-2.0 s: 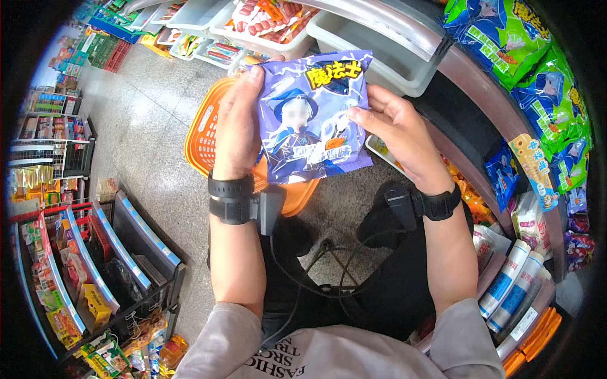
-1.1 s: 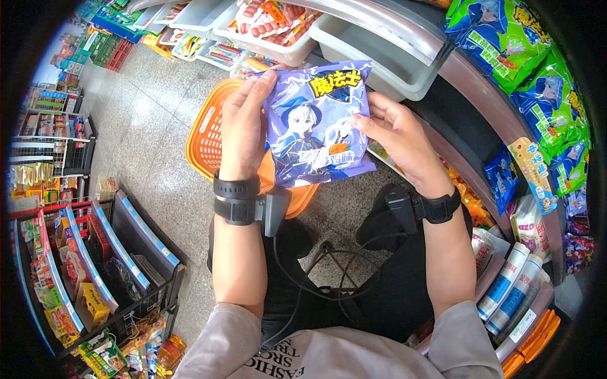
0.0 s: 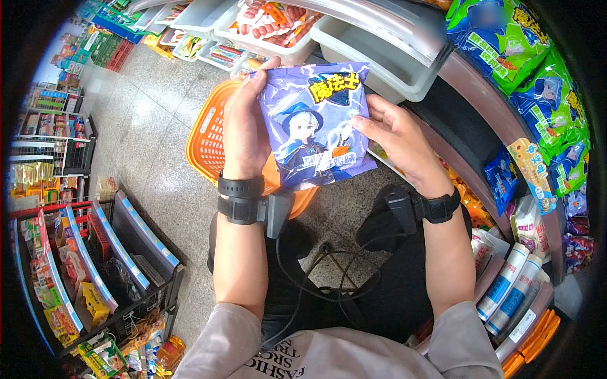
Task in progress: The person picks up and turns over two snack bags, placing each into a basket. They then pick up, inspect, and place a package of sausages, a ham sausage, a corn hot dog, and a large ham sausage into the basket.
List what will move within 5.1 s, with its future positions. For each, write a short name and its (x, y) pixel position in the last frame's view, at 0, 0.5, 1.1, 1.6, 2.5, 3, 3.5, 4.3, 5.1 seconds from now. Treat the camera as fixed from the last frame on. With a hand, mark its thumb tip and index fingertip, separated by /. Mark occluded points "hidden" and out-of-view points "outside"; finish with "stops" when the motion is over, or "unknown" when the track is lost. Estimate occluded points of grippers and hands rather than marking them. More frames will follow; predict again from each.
purple snack bag: (318, 125) (341, 106) (327, 109) (336, 122) (347, 130) (352, 137) (353, 134) (347, 128) (350, 129)
left hand: (258, 74)/(278, 60) (293, 91)/(289, 73) (313, 98)/(318, 85) (298, 87)/(318, 92) (306, 88)/(331, 92) (311, 83)/(332, 79) (305, 82)/(333, 77) (287, 80)/(322, 73) (292, 81)/(321, 68)

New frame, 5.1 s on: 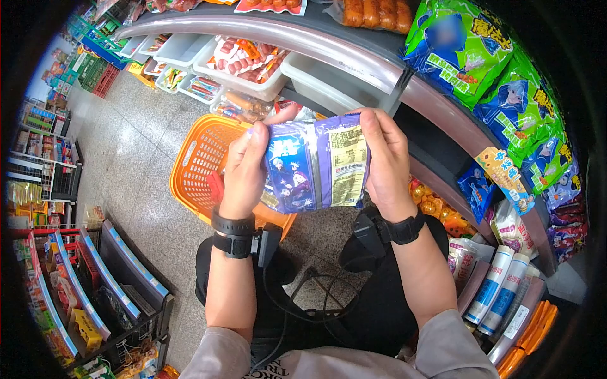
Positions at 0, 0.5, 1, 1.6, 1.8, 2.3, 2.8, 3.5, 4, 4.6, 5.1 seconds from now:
purple snack bag: (315, 163) (326, 156) (329, 157) (329, 157) (329, 157) (329, 157) (328, 154) (328, 155) (324, 151) (354, 123) (481, 114)
left hand: (260, 124)/(287, 107) (312, 163)/(291, 107) (308, 160)/(284, 104) (306, 160)/(283, 105) (306, 161)/(285, 105) (307, 161)/(284, 106) (308, 160)/(283, 102) (308, 159)/(284, 103) (294, 145)/(274, 124) (245, 134)/(290, 120) (416, 159)/(417, 120)
right hand: (370, 113)/(349, 118) (381, 108)/(366, 111) (398, 101)/(364, 98) (394, 105)/(361, 104) (394, 106)/(362, 105) (394, 105)/(364, 105) (395, 104)/(363, 100) (393, 106)/(362, 103) (349, 145)/(341, 106) (365, 134)/(414, 79) (508, 155)/(526, 137)

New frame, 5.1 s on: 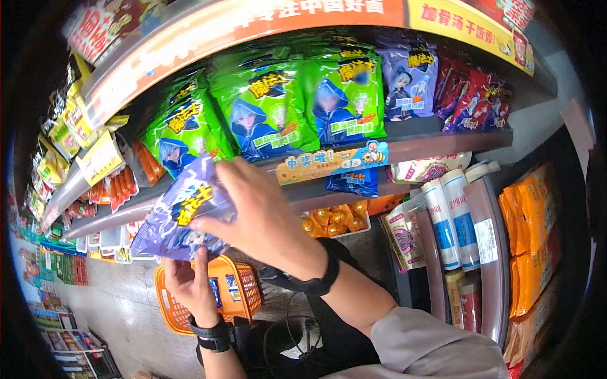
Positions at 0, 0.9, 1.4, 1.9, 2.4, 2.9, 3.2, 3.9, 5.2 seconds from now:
purple snack bag: (185, 210) (436, 88) (411, 76) (407, 74) (408, 96) stops
blue snack bag: (232, 288) (232, 288) (232, 288) (232, 288) (232, 288) (232, 288) (232, 288) (229, 304) (149, 283)
left hand: (201, 252)/(181, 237) (422, 147)/(411, 92) (413, 131)/(390, 88) (414, 135)/(389, 94) (297, 242)/(290, 203) (144, 303)/(142, 295) (199, 304)/(198, 302) (212, 298)/(214, 296) (154, 301)/(153, 288)
right hand: (202, 221)/(218, 181) (435, 104)/(466, 98) (407, 104)/(438, 66) (403, 101)/(435, 64) (384, 120)/(392, 90) (181, 294)/(181, 289) (212, 289)/(210, 286) (247, 306)/(244, 283) (182, 304)/(151, 279)

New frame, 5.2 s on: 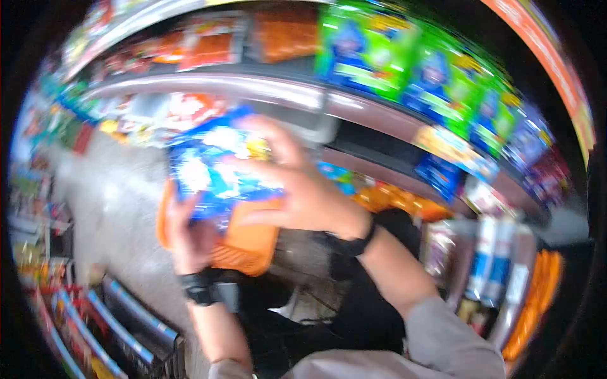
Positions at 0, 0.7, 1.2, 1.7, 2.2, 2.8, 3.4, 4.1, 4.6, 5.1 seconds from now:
blue snack bag: (223, 169) (232, 174) (221, 160) (227, 151) (226, 147) (226, 137) (225, 144) (215, 172) (227, 175) (227, 169)
left hand: (190, 198)/(194, 181) (211, 189)/(221, 176) (219, 202)/(206, 168) (216, 207)/(204, 163) (216, 203)/(205, 165) (200, 190)/(205, 159) (194, 184)/(211, 163) (246, 201)/(241, 175) (217, 201)/(223, 175) (199, 194)/(220, 173)
right hand: (250, 219)/(229, 164) (267, 142)/(258, 140) (257, 196)/(253, 171) (266, 187)/(260, 165) (265, 184)/(261, 171) (265, 179)/(262, 166) (264, 171)/(260, 144) (252, 204)/(238, 165) (260, 171)/(253, 156) (263, 164)/(255, 155)

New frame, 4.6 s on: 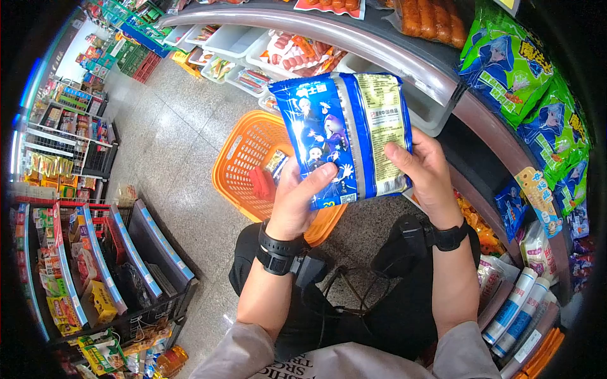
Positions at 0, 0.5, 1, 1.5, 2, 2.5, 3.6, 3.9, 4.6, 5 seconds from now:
blue snack bag: (346, 139) (349, 133) (346, 142) (360, 166) (367, 179) (371, 187) (354, 152) (378, 162) (465, 166) (482, 168)
left hand: (329, 166)/(336, 137) (309, 151)/(332, 133) (348, 160)/(329, 125) (332, 150)/(325, 133) (309, 151)/(309, 136) (319, 150)/(322, 137) (343, 152)/(301, 113) (371, 168)/(344, 126) (453, 175)/(453, 155) (461, 182)/(461, 153)
right hand: (386, 149)/(377, 128) (392, 143)/(381, 128) (377, 150)/(364, 146) (380, 164)/(381, 156) (363, 179)/(363, 184) (373, 181)/(369, 182) (375, 202)/(385, 178) (404, 185)/(400, 175) (474, 198)/(471, 194) (477, 191)/(476, 185)

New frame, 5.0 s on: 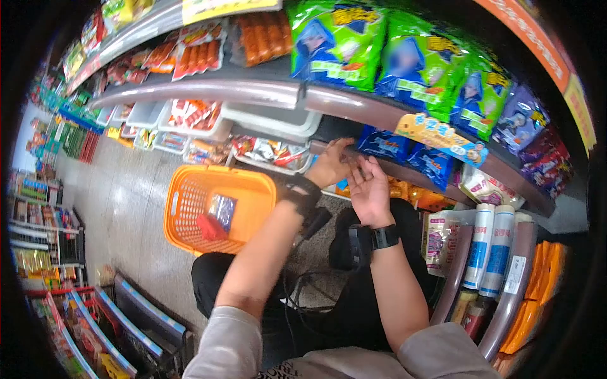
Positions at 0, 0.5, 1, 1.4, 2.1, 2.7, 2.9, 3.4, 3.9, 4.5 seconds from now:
blue snack bag: (221, 211) (221, 211) (221, 211) (223, 212) (210, 203) (162, 177) (177, 195) (204, 171) (214, 175) (212, 173)
left hand: (356, 161)/(349, 136) (201, 202)/(205, 200) (230, 213)/(226, 210) (232, 214)/(231, 214) (208, 206)/(211, 198) (136, 180)/(165, 168) (141, 196)/(172, 167) (173, 161)/(196, 150) (183, 160)/(201, 145) (176, 157)/(199, 145)
right hand: (370, 161)/(370, 158) (215, 191)/(219, 192) (226, 205)/(237, 193) (228, 210)/(237, 209) (210, 208)/(215, 204) (200, 193)/(189, 174) (216, 210)/(196, 194) (222, 161)/(225, 150) (232, 161)/(234, 150) (234, 156)/(234, 147)

